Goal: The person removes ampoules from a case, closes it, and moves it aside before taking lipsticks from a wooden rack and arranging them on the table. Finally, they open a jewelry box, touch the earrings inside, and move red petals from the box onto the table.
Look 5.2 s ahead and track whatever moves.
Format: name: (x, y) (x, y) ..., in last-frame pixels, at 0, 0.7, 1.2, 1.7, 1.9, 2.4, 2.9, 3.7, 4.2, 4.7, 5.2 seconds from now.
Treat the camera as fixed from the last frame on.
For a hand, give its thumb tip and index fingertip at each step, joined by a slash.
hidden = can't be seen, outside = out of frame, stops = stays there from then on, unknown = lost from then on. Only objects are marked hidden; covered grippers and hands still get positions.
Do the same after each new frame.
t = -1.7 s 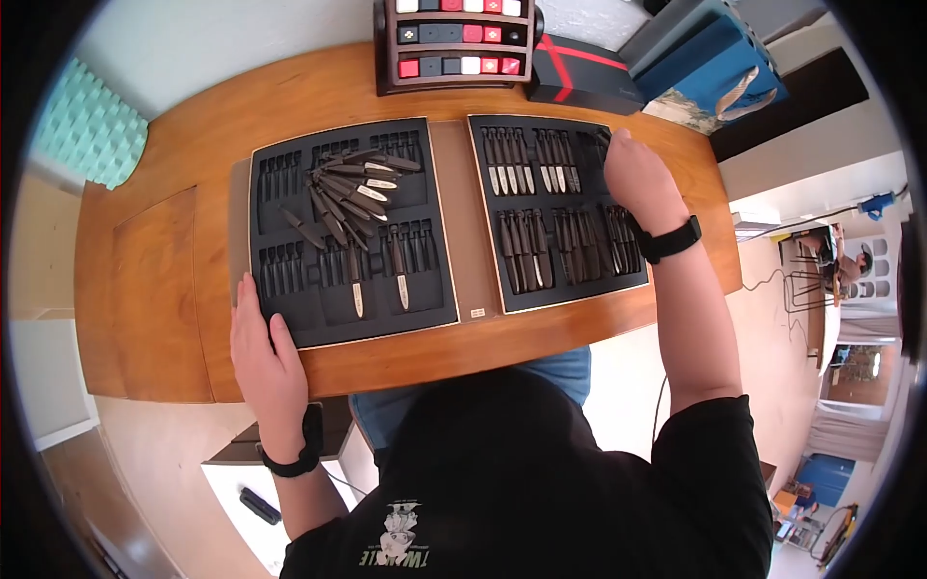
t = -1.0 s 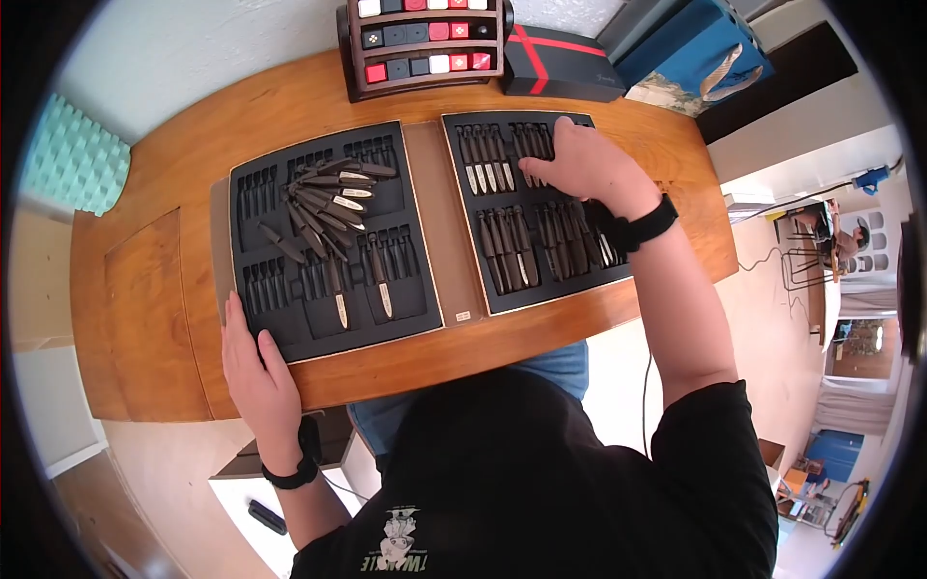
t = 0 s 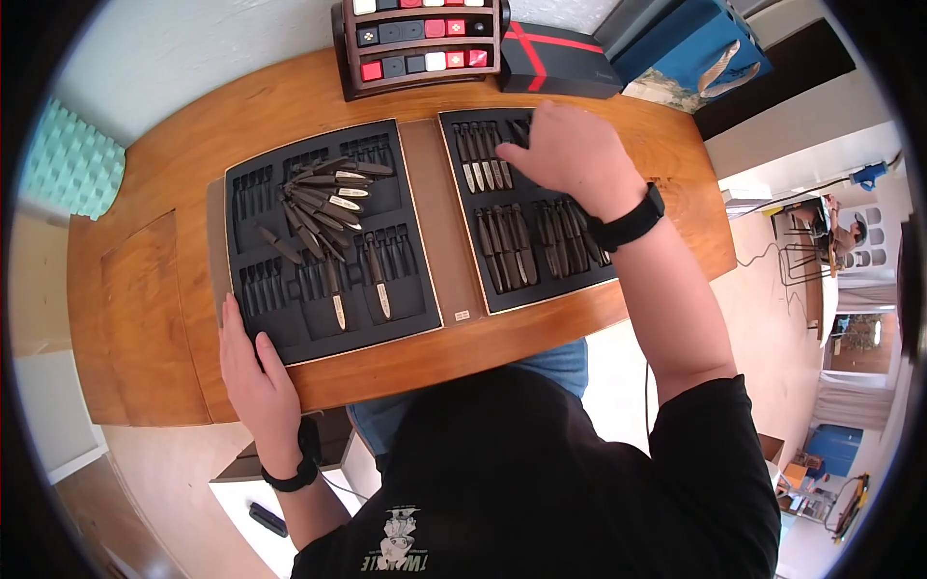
handful of brown ampoules: hidden hidden hidden hidden hidden hidden hidden (520, 204) (521, 201) (579, 147) (261, 278)
right hand: (519, 151)/(544, 138) (497, 159)/(509, 140) (592, 210)/(630, 174) (534, 249)/(603, 193) (528, 254)/(598, 195) (504, 250)/(565, 189) (511, 231)/(530, 194) (530, 224)/(527, 203) (529, 222)/(514, 189) (560, 172)/(555, 145) (298, 279)/(271, 260)

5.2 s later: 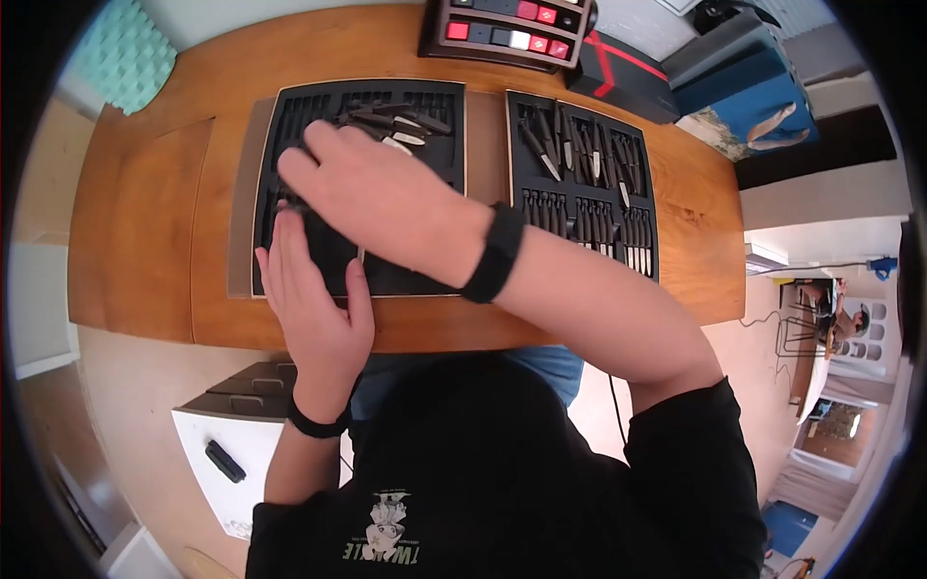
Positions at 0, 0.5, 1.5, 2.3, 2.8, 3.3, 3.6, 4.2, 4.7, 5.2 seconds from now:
open ampoule case with black trays: (475, 188) (475, 188) (475, 188) (475, 188) (475, 188) (475, 188) (475, 188) (472, 190) (472, 195) (358, 170)
handful of brown ampoules: (294, 195) (266, 190) stops
left hand: (349, 265)/(298, 210) (344, 262)/(318, 212) (551, 237)/(572, 242) (552, 242)/(567, 245) (558, 250)/(578, 248) (521, 289)/(582, 261) (373, 281)/(407, 232) (270, 277)/(256, 239) (272, 286)/(260, 243) (232, 310)/(185, 299)
right hand: (333, 205)/(313, 178) (564, 225)/(581, 167) (610, 244)/(624, 226) (646, 270)/(679, 238) (633, 261)/(659, 248) (645, 250)/(662, 235) (650, 250)/(656, 252) (662, 275)/(665, 260) (667, 283)/(661, 250) (592, 251)/(585, 197)

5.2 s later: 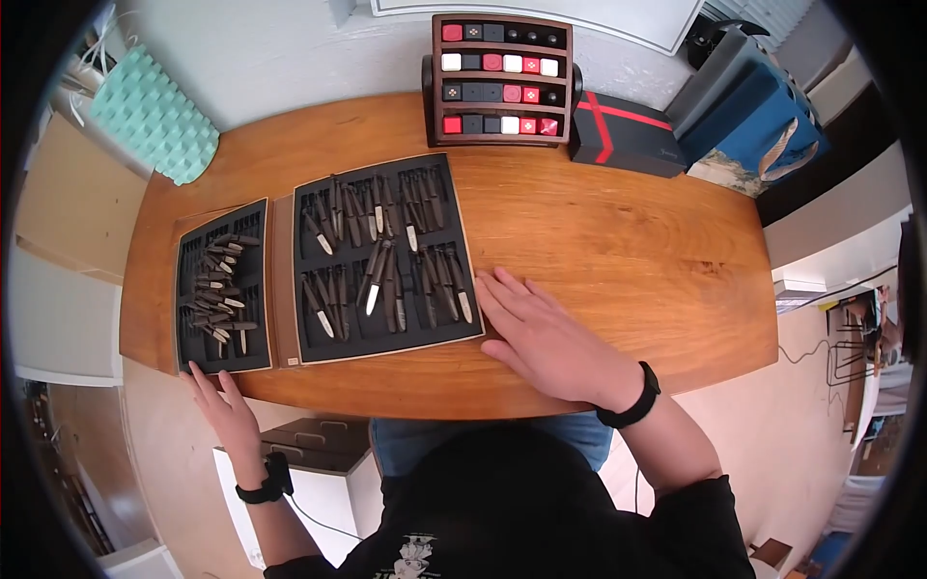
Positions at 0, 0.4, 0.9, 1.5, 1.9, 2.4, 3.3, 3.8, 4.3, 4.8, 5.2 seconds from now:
open ampoule case with black trays: (311, 272) (308, 261) (305, 254) stops
wooden lipstick rack: (501, 81) (501, 81) (501, 81) (501, 81) (505, 83) (529, 125) (587, 204) (630, 226) (639, 232) (624, 208) (626, 214)
left hand: (219, 375)/(191, 363) (227, 361)/(185, 350) (227, 350)/(181, 339) (226, 348)/(181, 340) (223, 347)/(179, 338) (221, 348)/(179, 337) (220, 347)/(179, 334) (224, 354)/(180, 339) (531, 344)/(509, 270) (552, 266)/(513, 203) (572, 304)/(588, 275)
right hand: (487, 345)/(483, 285) (488, 337)/(477, 277) (551, 226)/(567, 174) (662, 194)/(665, 213) (644, 166)/(644, 183) (654, 238)/(658, 257) (688, 293)/(693, 310) (721, 258)/(714, 275) (731, 227)/(686, 188) (736, 195)/(668, 188) (735, 197)/(668, 204)

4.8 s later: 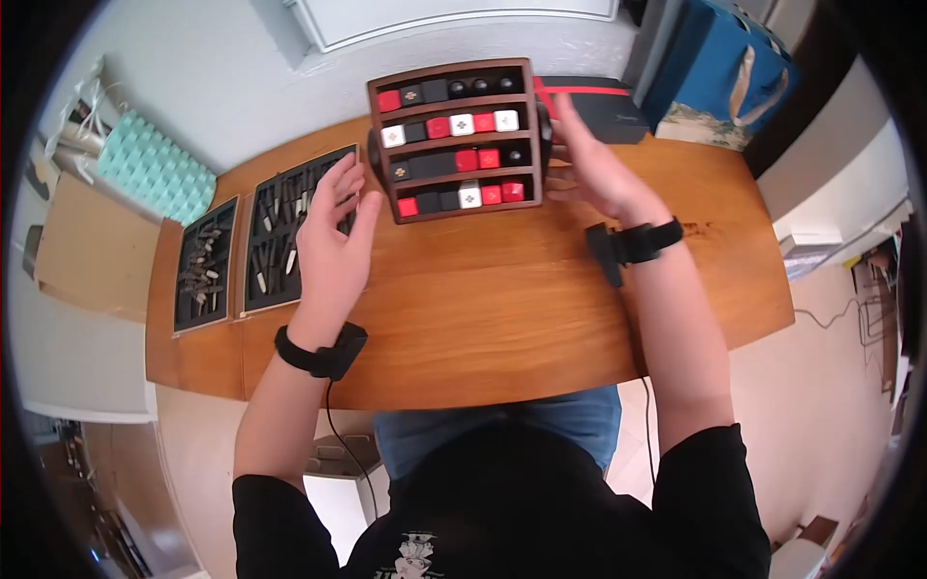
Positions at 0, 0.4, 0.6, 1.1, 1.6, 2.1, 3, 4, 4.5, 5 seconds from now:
red and patterned black lipstick pair: (419, 206) (419, 206) (413, 204) (446, 277) (473, 241) stops
black and white lipstick pair: (459, 198) (459, 198) (459, 198) (459, 198) (459, 198) (447, 199) (430, 253) (436, 247) stops
pair of red lipsticks: (501, 193) (501, 193) (501, 193) (501, 193) (501, 193) (501, 193) (501, 193) (510, 185) (445, 232) (407, 237)
left hand: (374, 192)/(351, 158) (414, 226)/(410, 194) (415, 221)/(411, 193) (441, 314)/(449, 290) (457, 289)/(460, 267) (442, 219)/(442, 195) (463, 289)/(477, 236) (499, 202)/(511, 177) (427, 249)/(433, 219) (399, 273)/(413, 248)
right hand: (566, 95)/(538, 124) (603, 109)/(548, 140) (596, 117)/(547, 146) (585, 122)/(543, 148) (577, 132)/(545, 149) (573, 136)/(544, 149) (566, 135)/(540, 147) stops

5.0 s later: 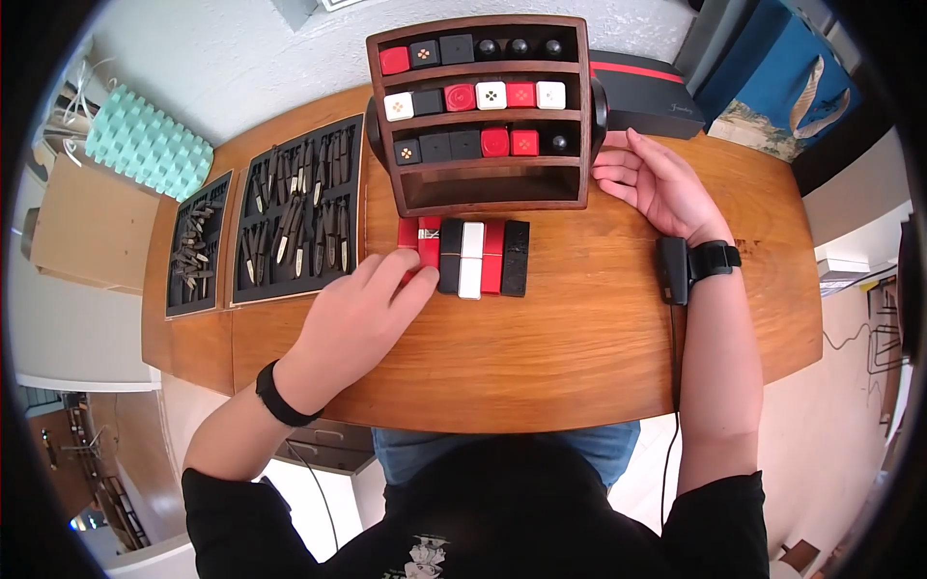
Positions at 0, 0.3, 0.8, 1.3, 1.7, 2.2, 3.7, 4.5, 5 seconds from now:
wooden lipstick rack: (482, 117) (482, 117) (476, 98) (474, 88) (461, 91) stops
red and round black lipstick pair: (540, 142) (540, 142) (540, 142) (540, 142) (547, 122) (544, 117) (518, 233) stops
black and crimson lipstick pair: (481, 143) (481, 143) (481, 143) (481, 143) (481, 143) (481, 143) (481, 143) (469, 108) (584, 217)
left hand: (403, 297)/(423, 266) (433, 288)/(414, 237) (394, 171)/(374, 112) (363, 123)/(394, 108) (337, 128)/(382, 115) (336, 130)/(382, 116) (341, 128)/(377, 110) stops

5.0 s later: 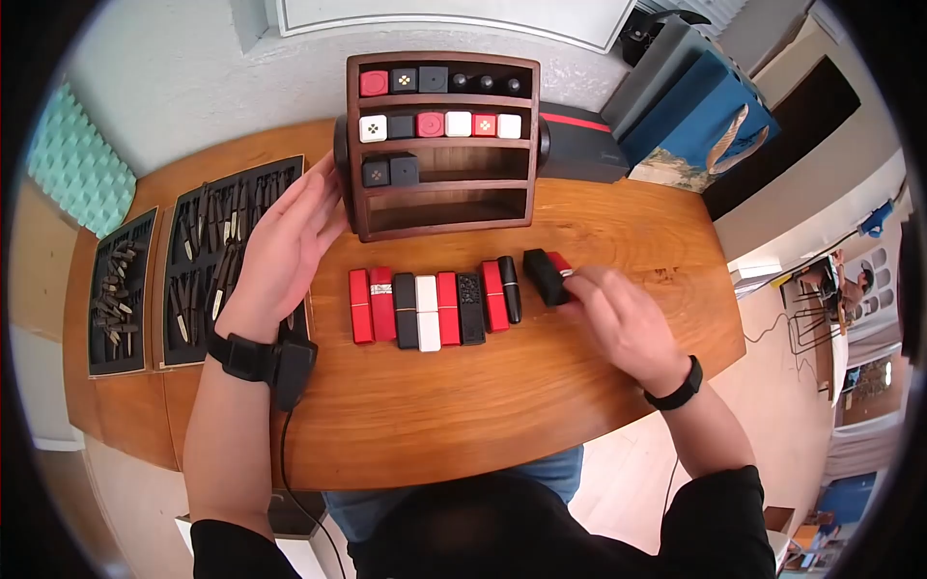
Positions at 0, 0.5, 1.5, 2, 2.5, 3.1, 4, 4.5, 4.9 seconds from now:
black and crimson lipstick pair: (552, 275) (532, 289) stops
pair of black lipsticks: (390, 171) (390, 171) (565, 238) (563, 274) (561, 275) (561, 275) (561, 275) (561, 275) hidden
red and white lipstick pair: (497, 126) (497, 126) (497, 126) (497, 126) (500, 126) (448, 282) (431, 259) stops
crimson and white lipstick pair: (443, 124) (443, 124) (443, 124) (443, 124) (443, 124) (443, 124) (443, 124) (483, 188) (491, 261)
right hand: (574, 308)/(573, 280) (540, 280)/(548, 257) (587, 263)/(586, 235) (577, 316)/(579, 294) (504, 145)/(503, 114) (488, 307)/(469, 276) (443, 143)/(442, 111) (525, 212)/(520, 167) (523, 292)/(510, 262)

